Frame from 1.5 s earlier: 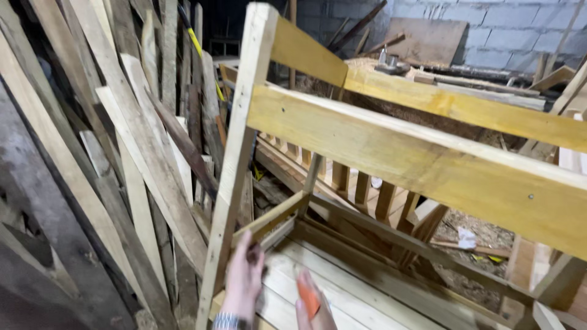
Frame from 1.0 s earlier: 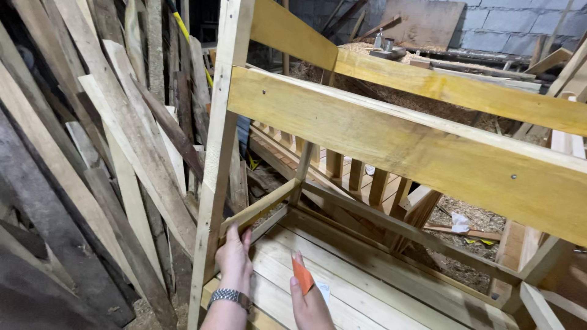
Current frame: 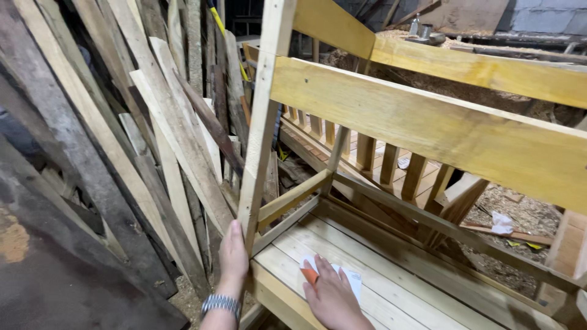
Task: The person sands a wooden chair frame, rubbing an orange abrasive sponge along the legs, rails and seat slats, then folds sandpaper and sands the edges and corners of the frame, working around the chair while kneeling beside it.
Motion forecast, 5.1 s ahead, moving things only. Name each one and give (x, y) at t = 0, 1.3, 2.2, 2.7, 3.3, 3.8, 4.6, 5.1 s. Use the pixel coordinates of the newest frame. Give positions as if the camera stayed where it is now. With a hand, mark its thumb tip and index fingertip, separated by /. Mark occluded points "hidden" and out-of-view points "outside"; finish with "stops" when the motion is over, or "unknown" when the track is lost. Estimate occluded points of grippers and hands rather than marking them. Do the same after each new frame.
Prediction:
orange sandpaper sheet with white backing: (328, 277) (234, 223) (242, 221) (295, 256) (271, 280) (251, 233) (252, 228) (253, 219)
left hand: (233, 223)/(241, 221) (237, 214)/(255, 212) (241, 211)/(256, 208) (243, 216)/(255, 217) (261, 264)/(258, 261) (255, 249)/(245, 217) (271, 216)/(244, 197) (272, 204)/(245, 185)
right hand: (307, 283)/(313, 260) (229, 209)/(255, 185) (233, 210)/(264, 188) (306, 254)/(301, 239) (299, 252)/(289, 246) (288, 265)/(289, 244) stops

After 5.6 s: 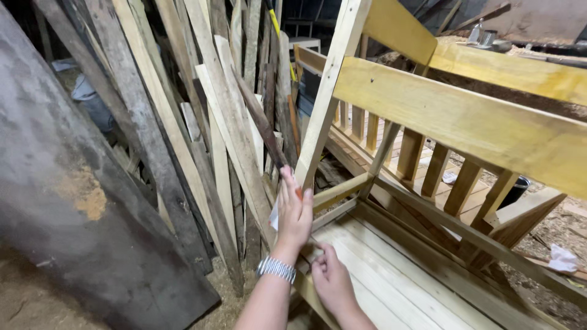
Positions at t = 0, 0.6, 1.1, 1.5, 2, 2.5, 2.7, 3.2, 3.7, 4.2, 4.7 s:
orange sandpaper sheet with white backing: (287, 202) (289, 198) (297, 190) (289, 205) (291, 209) (288, 231) (282, 239) (295, 223) (254, 210) (279, 212) (278, 216)
left hand: (307, 194)/(283, 171) (308, 188)/(290, 165) (307, 188)/(288, 166) (310, 192)/(286, 169) (304, 201)/(288, 179) (300, 230)/(274, 206) (289, 232)/(275, 216) (300, 220)/(289, 200) (258, 211)/(256, 202) (298, 209)/(274, 192) (303, 220)/(281, 195)
right hand: (316, 265)/(318, 248) (315, 266)/(316, 249) (319, 268)/(316, 253) (318, 272)/(313, 256) stops

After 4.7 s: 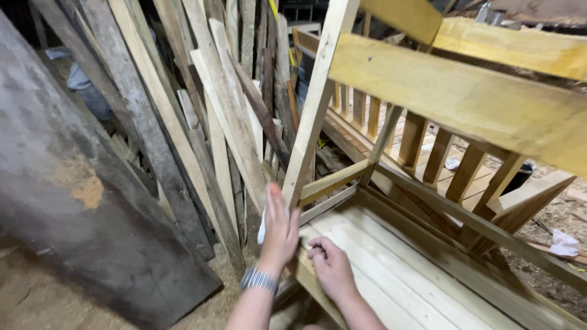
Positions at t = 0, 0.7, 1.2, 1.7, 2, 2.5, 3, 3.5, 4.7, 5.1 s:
orange sandpaper sheet with white backing: (271, 204) (262, 212) (267, 220) (273, 214) (273, 208) (270, 213) (275, 198) (290, 173) (333, 244) (302, 214)
left hand: (297, 207)/(274, 182) (288, 214)/(265, 192) (288, 219)/(265, 199) (286, 213)/(275, 194) (290, 213)/(275, 193) (291, 216)/(271, 195) (293, 204)/(274, 181) (293, 191)/(290, 161) (272, 195)/(286, 199) (270, 197)/(292, 209)
right hand: (317, 255)/(310, 246) (315, 255)/(310, 248) (317, 255)/(310, 247) (317, 255)/(310, 248) (316, 254)/(310, 247) (318, 255)/(311, 247) (316, 252)/(310, 246) (331, 244)/(325, 238) (331, 259)/(334, 245) (288, 210)/(298, 200)

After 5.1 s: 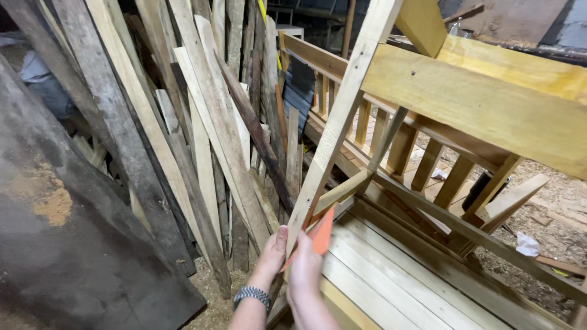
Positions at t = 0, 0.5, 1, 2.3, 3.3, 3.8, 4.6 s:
orange sandpaper sheet with white backing: (317, 237) (310, 225) (297, 246) (307, 211) (318, 178) (328, 256) (327, 300)
left hand: (285, 220)/(303, 230) (287, 218)/(295, 227) (284, 224)/(300, 230) (289, 223)/(302, 222) (285, 219)/(300, 218) (286, 226)/(296, 228) (318, 275)/(327, 267)
right hand: (305, 233)/(310, 221) (282, 229)/(275, 238) (285, 237)/(281, 234) (285, 223)/(317, 198) (297, 193)/(338, 177) (325, 277)/(334, 260) (341, 268)/(327, 257)

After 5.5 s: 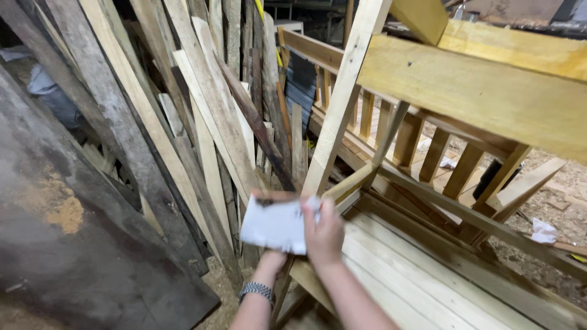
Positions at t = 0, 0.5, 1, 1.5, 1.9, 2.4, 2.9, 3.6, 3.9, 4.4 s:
orange sandpaper sheet with white backing: (277, 223) (271, 206) (268, 212) (265, 234) (272, 213) (269, 227) (272, 236) (282, 216) (291, 219) (311, 224)
left hand: (292, 219)/(285, 210) (296, 219)/(296, 207) (297, 218)/(297, 206) (298, 219)/(298, 207) (299, 222)/(299, 211) (299, 217)/(299, 206) (302, 216)/(301, 205) (324, 223)/(305, 191) (323, 218)/(305, 192) (325, 220)/(304, 203)
right hand: (304, 207)/(312, 211) (304, 194)/(337, 173) (304, 193)/(338, 172) (304, 211)/(330, 186) (314, 194)/(337, 170) (304, 205)/(330, 183) (299, 246)/(313, 241) (315, 250)/(318, 242) (344, 276)/(357, 247) (352, 289)/(357, 258)

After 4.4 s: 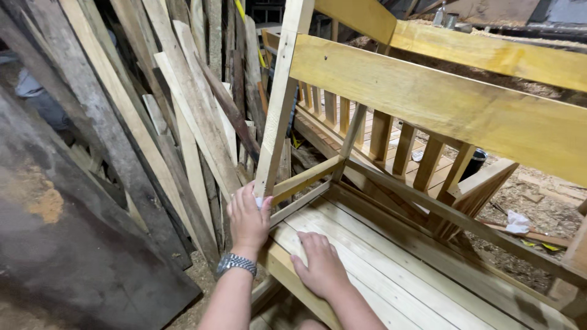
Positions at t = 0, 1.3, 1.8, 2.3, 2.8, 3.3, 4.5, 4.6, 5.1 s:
orange sandpaper sheet with white backing: (257, 202) (255, 183) (255, 182) (252, 193) (252, 196) (252, 201) (256, 187) stops
left hand: (269, 197)/(252, 183) (263, 185)/(238, 161) (265, 185)/(240, 162) (261, 195)/(244, 175) (262, 190)/(243, 174) (264, 198)/(246, 181) (269, 184)/(249, 170) (270, 178)/(249, 162) (265, 183)/(247, 171)
right hand: (293, 258)/(301, 232) (297, 254)/(307, 226) (281, 281)/(285, 240) stops

